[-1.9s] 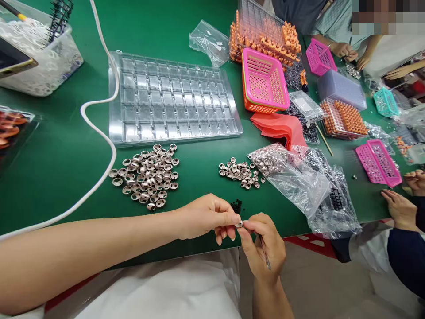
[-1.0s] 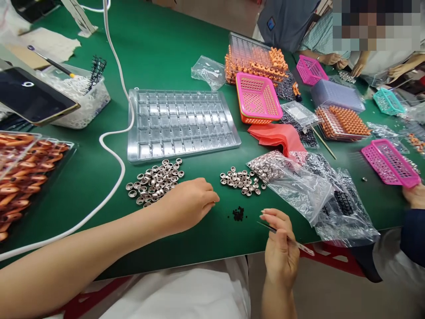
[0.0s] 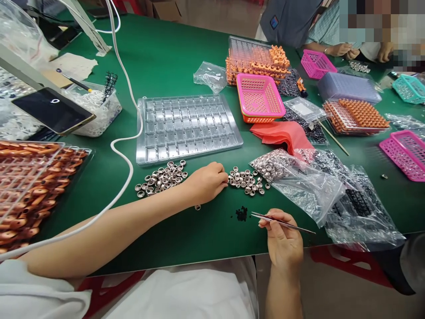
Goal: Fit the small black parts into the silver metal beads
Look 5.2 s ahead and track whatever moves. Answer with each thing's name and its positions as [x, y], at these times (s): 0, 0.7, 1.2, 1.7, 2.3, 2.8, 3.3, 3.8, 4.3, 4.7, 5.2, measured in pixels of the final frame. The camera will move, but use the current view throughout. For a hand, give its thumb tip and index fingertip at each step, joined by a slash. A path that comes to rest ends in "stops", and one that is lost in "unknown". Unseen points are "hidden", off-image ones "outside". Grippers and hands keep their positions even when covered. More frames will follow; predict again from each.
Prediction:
metal tweezers: [283, 223] [282, 225] [280, 224] [278, 224] [274, 221] [272, 221] [273, 222] [282, 228] [274, 238] [272, 241] [273, 242]
silver metal bead: [229, 181] [219, 186] [211, 191] [236, 196] [236, 196] [235, 197] [236, 197] [237, 203] [239, 208] stops
left hand: [224, 183]/[223, 185] [229, 234]/[235, 233] [213, 194]/[215, 190] [237, 200]/[241, 198] [237, 201]/[239, 200] [237, 201]/[239, 200] [236, 202]/[240, 200] [238, 208]/[242, 206] [240, 213]/[245, 212] stops
right hand: [273, 219]/[273, 216] [272, 222]/[273, 219] [272, 223]/[273, 220] [263, 218]/[264, 213] [261, 218]/[263, 214] [259, 218]/[260, 214] [259, 217]/[260, 214] [266, 218]/[271, 219] [257, 228]/[259, 225] [255, 229]/[256, 226] [254, 230]/[254, 226]

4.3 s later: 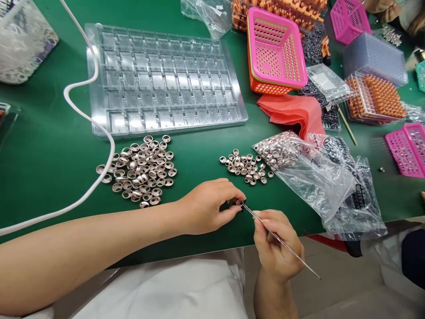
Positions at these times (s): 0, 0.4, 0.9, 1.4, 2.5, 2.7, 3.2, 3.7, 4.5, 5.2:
metal tweezers: [279, 239] [277, 244] [278, 246] [279, 247] [281, 247] [280, 246] [280, 245] [282, 245] [280, 247] [279, 248]

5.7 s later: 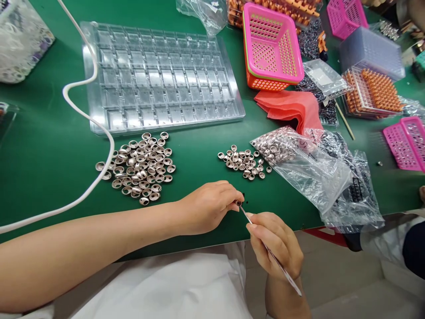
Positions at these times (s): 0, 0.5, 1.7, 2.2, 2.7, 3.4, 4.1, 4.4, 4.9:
metal tweezers: [270, 251] [273, 249] [256, 265] [256, 274] [253, 267] [253, 264] [254, 264] [261, 265] [264, 260]
silver metal bead: [238, 204] [240, 204] [244, 231] [244, 237] [242, 231] [243, 233] [242, 231] [246, 226] [248, 226]
left hand: [238, 203]/[243, 207] [240, 204]/[246, 205] [247, 236]/[251, 236] [245, 237]/[252, 242] [242, 229]/[249, 238] [246, 236]/[250, 239] [243, 230]/[248, 238] [249, 231]/[253, 230] [250, 234]/[253, 226]
right hand: [252, 230]/[250, 229] [254, 226]/[253, 228] [253, 246]/[244, 240] [260, 257]/[243, 244] [254, 249]/[240, 238] [258, 255]/[244, 244] [253, 245]/[241, 240] [255, 235]/[251, 233] [253, 230]/[254, 229]

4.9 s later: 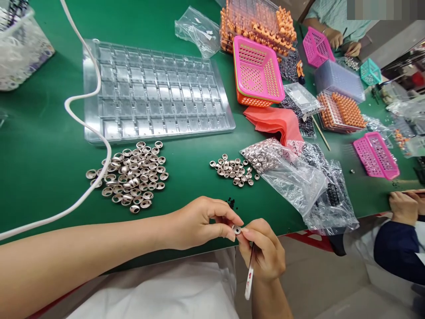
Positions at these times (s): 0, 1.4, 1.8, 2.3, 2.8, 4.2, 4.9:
metal tweezers: [252, 261] [247, 279] [247, 282] [245, 265] [243, 263] [241, 270] [267, 263]
silver metal bead: [237, 230] [235, 245] [234, 244] [238, 230] [236, 232] [237, 236] [238, 224]
left hand: [238, 237]/[242, 230] [234, 247]/[245, 252] [232, 243]/[241, 250] [237, 236]/[245, 230] [238, 237]/[244, 234] [236, 235]/[242, 236] [235, 230]/[240, 224]
right hand: [242, 234]/[243, 233] [244, 262]/[234, 255] [240, 259]/[231, 257] [243, 245]/[236, 239] [243, 248]/[235, 240] [240, 248]/[232, 244] [253, 233]/[261, 230]

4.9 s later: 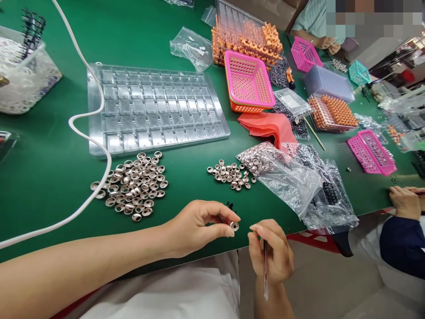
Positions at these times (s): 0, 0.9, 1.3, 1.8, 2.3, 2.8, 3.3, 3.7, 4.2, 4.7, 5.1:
metal tweezers: [266, 263] [292, 241] [286, 233] [274, 221] [267, 221] [262, 223] [258, 226] stops
silver metal bead: [234, 226] [168, 204] stops
silver metal bead: [210, 169] [210, 169] [211, 172] [215, 180] [219, 188] [220, 195] stops
left hand: [233, 232]/[238, 226] [205, 176]/[209, 170] [210, 173]/[210, 170] [225, 215]/[228, 213] [219, 193]/[221, 191] [221, 199]/[224, 194] stops
right hand: [252, 235]/[257, 231] [279, 231]/[267, 224] [284, 229]/[265, 218] [266, 216]/[261, 212] [253, 217]/[254, 212] [248, 220]/[248, 215] [243, 222]/[243, 218] stops

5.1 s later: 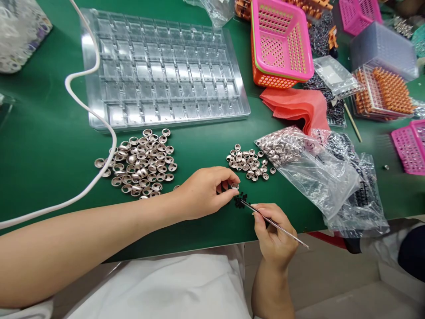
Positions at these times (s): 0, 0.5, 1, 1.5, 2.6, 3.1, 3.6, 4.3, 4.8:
metal tweezers: [274, 223] [275, 225] [290, 237] [280, 244] [275, 247] stops
silver metal bead: [235, 186] [235, 187] [239, 199] [240, 205] stops
left hand: [237, 191]/[238, 188] [236, 191]/[237, 187] [239, 203]/[245, 200] [240, 208]/[245, 206] stops
right hand: [256, 215]/[258, 212] [257, 215]/[259, 214] [270, 222]/[276, 224] [257, 227]/[261, 227] [254, 226]/[258, 228] stops

